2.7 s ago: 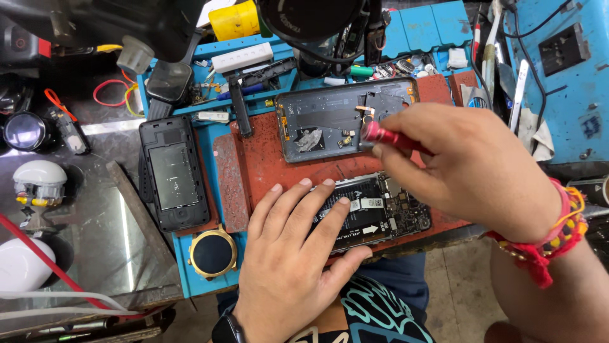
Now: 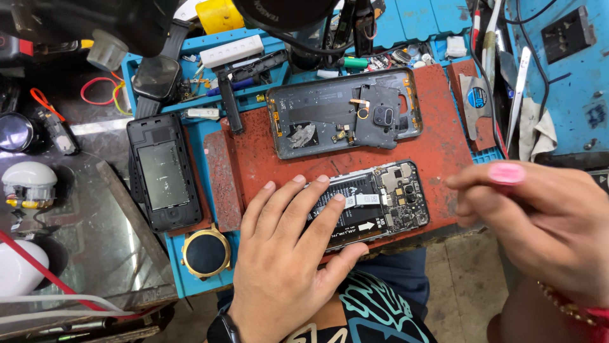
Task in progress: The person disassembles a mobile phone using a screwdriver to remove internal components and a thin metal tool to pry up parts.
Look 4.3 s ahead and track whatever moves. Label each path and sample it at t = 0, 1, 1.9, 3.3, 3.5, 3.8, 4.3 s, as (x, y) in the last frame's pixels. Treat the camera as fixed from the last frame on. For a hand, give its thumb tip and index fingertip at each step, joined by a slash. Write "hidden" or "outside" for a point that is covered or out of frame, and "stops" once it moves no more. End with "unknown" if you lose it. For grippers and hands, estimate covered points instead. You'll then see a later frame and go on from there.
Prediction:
red screwdriver: (505, 179) (460, 266) (444, 152) (455, 152) stops
black paper cup: (593, 181) (593, 181) (593, 181) (601, 186) (595, 220) hidden hidden
right hand: (482, 190)/(464, 179) (448, 250)/(425, 226) (442, 164)/(457, 140) (587, 194)/(577, 194) (601, 214)/(583, 209) outside/(595, 218) (606, 222)/(598, 216)

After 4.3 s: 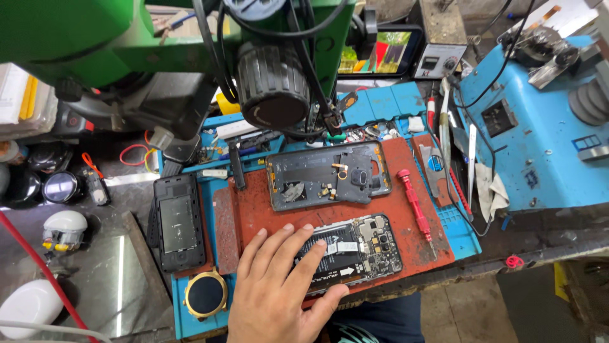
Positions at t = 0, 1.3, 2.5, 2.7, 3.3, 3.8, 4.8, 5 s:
metal tweezers: (471, 162) (471, 162) (471, 162) (471, 162) (476, 152) (532, 273) (449, 312) (419, 308)
right hand: (570, 275)/(565, 270) (572, 253)/(583, 248) (562, 258)/(590, 257) (512, 222)/(518, 216) (477, 175)/(490, 162) (522, 277)/(533, 264) (420, 293)/(452, 293) (400, 296)/(427, 301)

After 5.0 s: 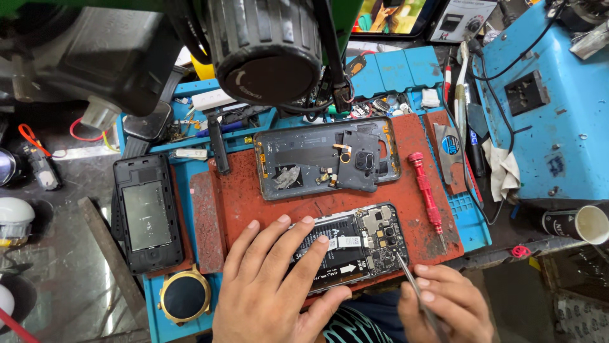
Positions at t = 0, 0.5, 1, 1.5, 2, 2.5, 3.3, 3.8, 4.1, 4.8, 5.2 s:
metal tweezers: (422, 297) (422, 301) (426, 304) (452, 294) (452, 284) (462, 284) (454, 310) (548, 298) (445, 247) (447, 275) (442, 279)
phone circuit board: (383, 238) (387, 239) (388, 242) (397, 245) (395, 247) (402, 245) (388, 274) (364, 307) (367, 332) (378, 265) (362, 253)
left hand: (344, 296)/(317, 244) (343, 298)/(316, 244) (368, 289)/(365, 242) (381, 281)/(394, 253) (377, 280)/(383, 231) (390, 285)/(386, 217) (399, 299)/(369, 221) outside/(351, 217) outside/(372, 238) (360, 288)/(370, 244) (347, 263)/(356, 219)
right hand: (401, 284)/(432, 291) (400, 286)/(417, 289) (402, 286)/(422, 286) (447, 307)/(456, 295) (409, 263)/(436, 264) (422, 266)/(441, 265) (413, 332)/(432, 326) (541, 310)/(529, 284) (442, 328)/(466, 292) (394, 265)/(390, 256) (381, 260)/(404, 244)

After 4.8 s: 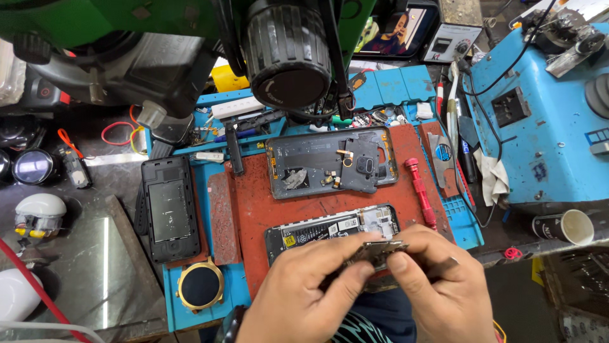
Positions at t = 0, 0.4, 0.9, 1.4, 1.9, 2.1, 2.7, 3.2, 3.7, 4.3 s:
metal tweezers: (442, 268) (436, 271) (418, 274) (393, 268) (382, 257) (384, 257) (399, 259) (387, 268) (414, 220) (419, 216)
phone circuit board: (379, 252) (365, 243) (357, 236) (359, 229) (362, 230) (362, 231) (352, 227) (351, 227) (341, 221) (337, 214)
left hand: (364, 272)/(371, 235) (352, 252)/(359, 215) (344, 246)/(340, 195) (347, 250)/(342, 195) (354, 251)/(355, 202) (354, 252)/(355, 203) (339, 238)/(339, 194) (346, 245)/(344, 195) (333, 232)/(321, 180) (332, 235)/(303, 172)
right hand: (393, 257)/(389, 250) (382, 253)/(402, 238) (369, 257)/(382, 242) (367, 253)/(371, 233) (374, 259)/(371, 242) (380, 259)/(372, 242) (368, 247)/(376, 229) (362, 246)/(367, 223) (376, 209)/(384, 201) (380, 208)/(385, 195)

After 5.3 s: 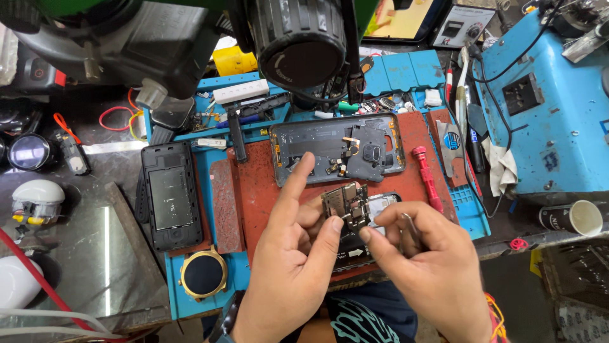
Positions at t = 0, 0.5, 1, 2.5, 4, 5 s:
metal tweezers: (411, 232) (403, 223) (407, 220) (408, 222) (429, 220) (417, 238)
phone circuit board: (347, 207) (351, 211) (352, 213) (353, 220) (353, 228) (352, 226)
left hand: (337, 225)/(307, 158) (343, 237)/(307, 162) (344, 239)/(310, 165) (348, 247)/(314, 170) (358, 243)/(349, 196) (356, 238)/(360, 202)
right hand: (366, 233)/(378, 225) (361, 225)/(362, 214) (363, 226)/(364, 219) (366, 233)/(370, 229) (390, 216)/(386, 202) (367, 228)/(378, 211)

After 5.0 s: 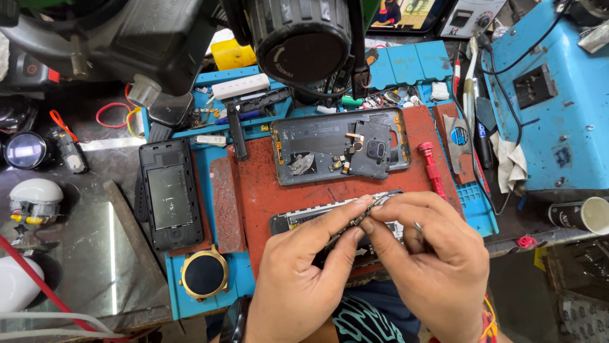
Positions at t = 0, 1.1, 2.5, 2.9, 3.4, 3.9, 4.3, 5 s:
metal tweezers: (422, 236) hidden (441, 195) (461, 252) (520, 245) (523, 211) (503, 206) (514, 257)
phone circuit board: (354, 224) (335, 209) (360, 238) (386, 243) (434, 221) (446, 188) (439, 184) (437, 193)
small camera module: hidden (402, 197) (336, 148) stops
left hand: (358, 236)/(362, 199) (338, 226)/(322, 173) (358, 247)/(349, 202) (373, 252)/(364, 198) (371, 261)/(376, 227) (375, 276)/(366, 232) (388, 274)/(383, 220) (385, 261)/(366, 209)
right hand: (370, 225)/(380, 208) (406, 211)/(421, 201) (404, 190)/(407, 181) (414, 245)/(416, 226) (468, 230)/(469, 217) (473, 202)/(481, 191) (463, 198)/(473, 184) (570, 247)/(518, 254)

